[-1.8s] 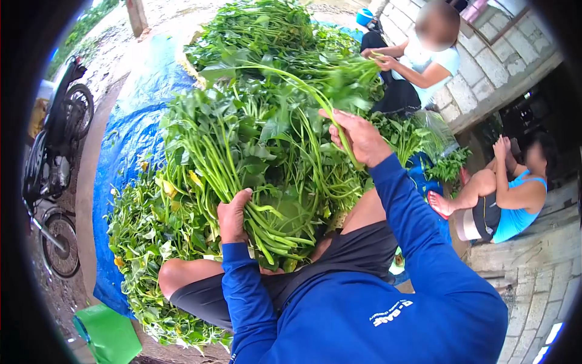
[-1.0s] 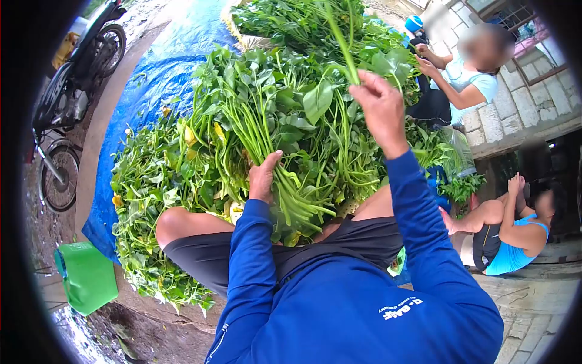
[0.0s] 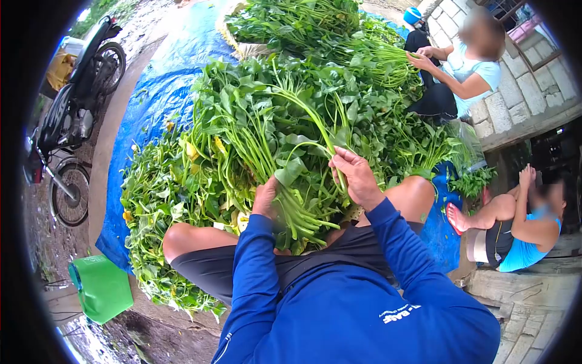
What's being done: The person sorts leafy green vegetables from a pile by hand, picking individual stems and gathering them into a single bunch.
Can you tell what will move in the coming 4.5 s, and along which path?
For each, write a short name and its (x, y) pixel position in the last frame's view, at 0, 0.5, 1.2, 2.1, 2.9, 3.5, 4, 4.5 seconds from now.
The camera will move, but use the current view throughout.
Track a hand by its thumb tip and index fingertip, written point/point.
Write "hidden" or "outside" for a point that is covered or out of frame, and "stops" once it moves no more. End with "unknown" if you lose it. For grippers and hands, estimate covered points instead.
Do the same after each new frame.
bunch of leafy green stems: (257, 159) (259, 156) (265, 163) (229, 151) (228, 145) (258, 156) stops
leafy green stem: (314, 116) (339, 43) (275, 160) hidden hidden hidden hidden hidden
left hand: (278, 172)/(285, 174) (284, 171)/(286, 176) (282, 168)/(291, 173) (252, 155)/(255, 161) (252, 159)/(250, 163) (281, 172)/(274, 171) (282, 174)/(277, 173) (283, 174)/(278, 175)
right hand: (336, 157)/(329, 149) (354, 75)/(352, 65) (304, 198)/(301, 190) (318, 215)/(318, 210) (355, 160)/(352, 161) (352, 150)/(350, 154) (353, 170)/(348, 160) (353, 157)/(352, 150)

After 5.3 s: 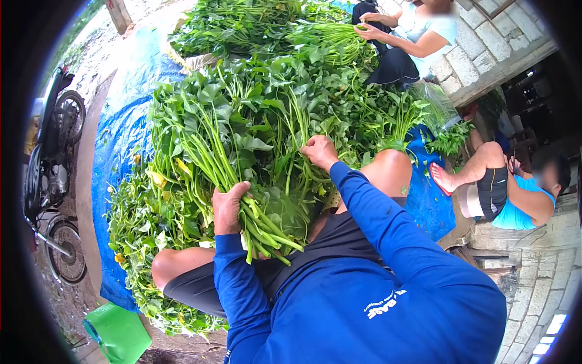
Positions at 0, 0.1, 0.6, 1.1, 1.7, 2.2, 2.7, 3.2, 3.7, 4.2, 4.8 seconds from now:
bunch of leafy green stems: (216, 168) (214, 168) (216, 167) (217, 162) (230, 172) (205, 168) (180, 175) (157, 168) (153, 174) (155, 183) (197, 160)
leafy green stem: (302, 123) (304, 115) (298, 111) (268, 67) (238, 171) hidden hidden hidden hidden hidden hidden
left hand: (245, 182)/(242, 182) (245, 182)/(242, 182) (248, 179)/(243, 178) (248, 177)/(244, 174) (256, 176)/(256, 179) (235, 172)/(235, 165) (213, 178)/(218, 173) (188, 168)/(198, 166) (167, 170)/(177, 163) (169, 179)/(178, 172) (210, 179)/(219, 182)
right hand: (303, 148)/(309, 146) (313, 142)/(316, 135) (309, 137)/(305, 114) (304, 105)/(292, 86) (269, 201)/(261, 184) (298, 205)/(303, 213) (280, 214)/(280, 223) (302, 263)/(303, 261) (260, 230)/(252, 222) (275, 262)/(273, 256) (146, 149)/(138, 132)

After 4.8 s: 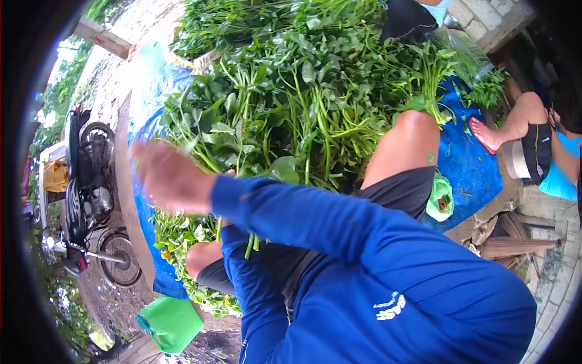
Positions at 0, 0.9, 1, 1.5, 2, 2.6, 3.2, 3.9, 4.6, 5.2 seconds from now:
bunch of leafy green stems: (207, 159) (218, 167) (219, 169) (230, 163) (243, 163) (242, 166) (211, 172) (209, 171) (204, 175) (210, 172)
leafy green stem: (305, 118) (305, 118) (293, 113) (272, 86) (232, 163) hidden hidden hidden hidden hidden
left hand: (223, 174)/(232, 175) (241, 169)/(247, 174) (243, 171)/(247, 174) (255, 165)/(256, 164) (258, 162)/(265, 161) (258, 163)/(266, 169) (229, 168)/(241, 160) (229, 166)/(235, 165) (226, 168)/(222, 166) (231, 164)/(235, 165)
right hand: (145, 172)/(135, 161) (300, 127)/(302, 131) (300, 129)/(302, 128) (302, 103)/(300, 100) (271, 164)/(275, 162) (275, 181)/(281, 181) (284, 156)/(281, 150) (286, 197)/(289, 195) (254, 215)/(265, 180) (319, 124)/(345, 91)

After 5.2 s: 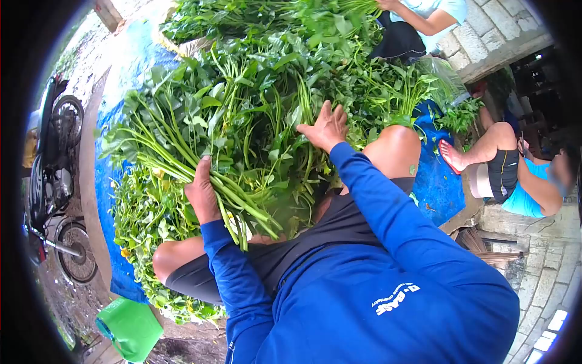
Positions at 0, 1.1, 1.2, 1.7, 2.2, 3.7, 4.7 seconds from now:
bunch of leafy green stems: (184, 166) (132, 202) (129, 208) (127, 217) (132, 213) stops
tangled handful of leafy greens: hidden (243, 109) (243, 109) (242, 105) (260, 104) (311, 48) (271, 113)
left hand: (207, 159)/(211, 161) (148, 187)/(158, 188) (142, 195)/(153, 197) (138, 207)/(142, 201) (142, 202)/(145, 198) (144, 195)/(151, 190) (143, 195)/(155, 193)
right hand: (301, 128)/(332, 99) (269, 119)/(277, 108) (246, 124)/(263, 115) (221, 112)/(263, 102) (255, 110)/(265, 105) (351, 8)/(334, 2) (321, 115)/(328, 110)

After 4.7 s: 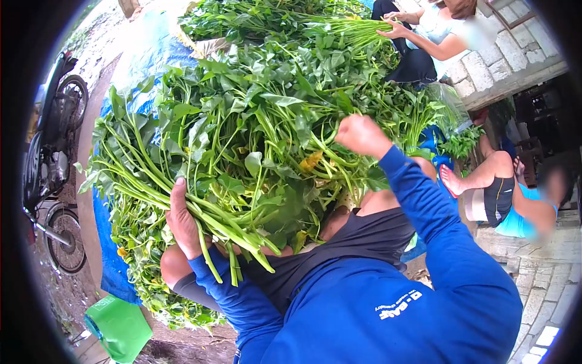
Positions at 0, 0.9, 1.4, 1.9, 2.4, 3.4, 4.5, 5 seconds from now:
bunch of leafy green stems: (162, 193) (175, 175) (199, 173) (210, 175) (214, 175) (153, 171) (160, 177) (161, 172)
leafy green stem: hidden (329, 30) (257, 64) (219, 174) hidden hidden hidden hidden
left hand: (178, 181)/(188, 182) (193, 177)/(204, 178) (218, 172)/(229, 181) (223, 175)/(235, 175) (248, 188)/(246, 184) (170, 177)/(184, 173) (182, 177)/(192, 172) (180, 172)/(189, 172)
right hand: (338, 138)/(342, 135) (406, 56)/(384, 49) (296, 112)/(292, 91) (261, 217)/(254, 204) (225, 150)/(232, 147) (265, 208)/(265, 205) (280, 224)/(284, 218) (287, 222)/(282, 209)

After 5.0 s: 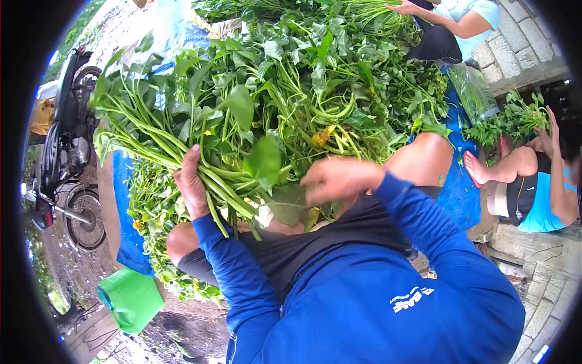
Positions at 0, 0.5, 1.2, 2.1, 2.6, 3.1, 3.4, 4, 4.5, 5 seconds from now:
bunch of leafy green stems: (173, 150) (203, 148) (228, 145) (227, 156) (212, 150) (217, 147) (216, 145) (226, 148) (223, 152) (234, 149)
leafy green stem: hidden (311, 70) (274, 29) hidden hidden hidden hidden hidden hidden hidden
leafy green stem: hidden hidden hidden hidden (305, 83) (313, 47) (299, 37) (221, 131) hidden hidden
left hand: (193, 148)/(204, 148) (221, 147)/(231, 144) (250, 144)/(257, 145) (250, 156)/(250, 155) (234, 149)/(239, 147) (241, 150)/(247, 148) (241, 148)/(246, 146) (243, 151)/(251, 144) (241, 149)/(253, 143) (250, 148)/(258, 144)
right hand: (311, 202)/(306, 186) (337, 77)/(335, 81) (292, 55)/(287, 34) (269, 161)/(269, 156) (311, 100)/(317, 99) (324, 66)/(322, 67) (316, 66)/(320, 63) (244, 146)/(249, 144) (250, 190)/(255, 142) (264, 186)/(261, 142)

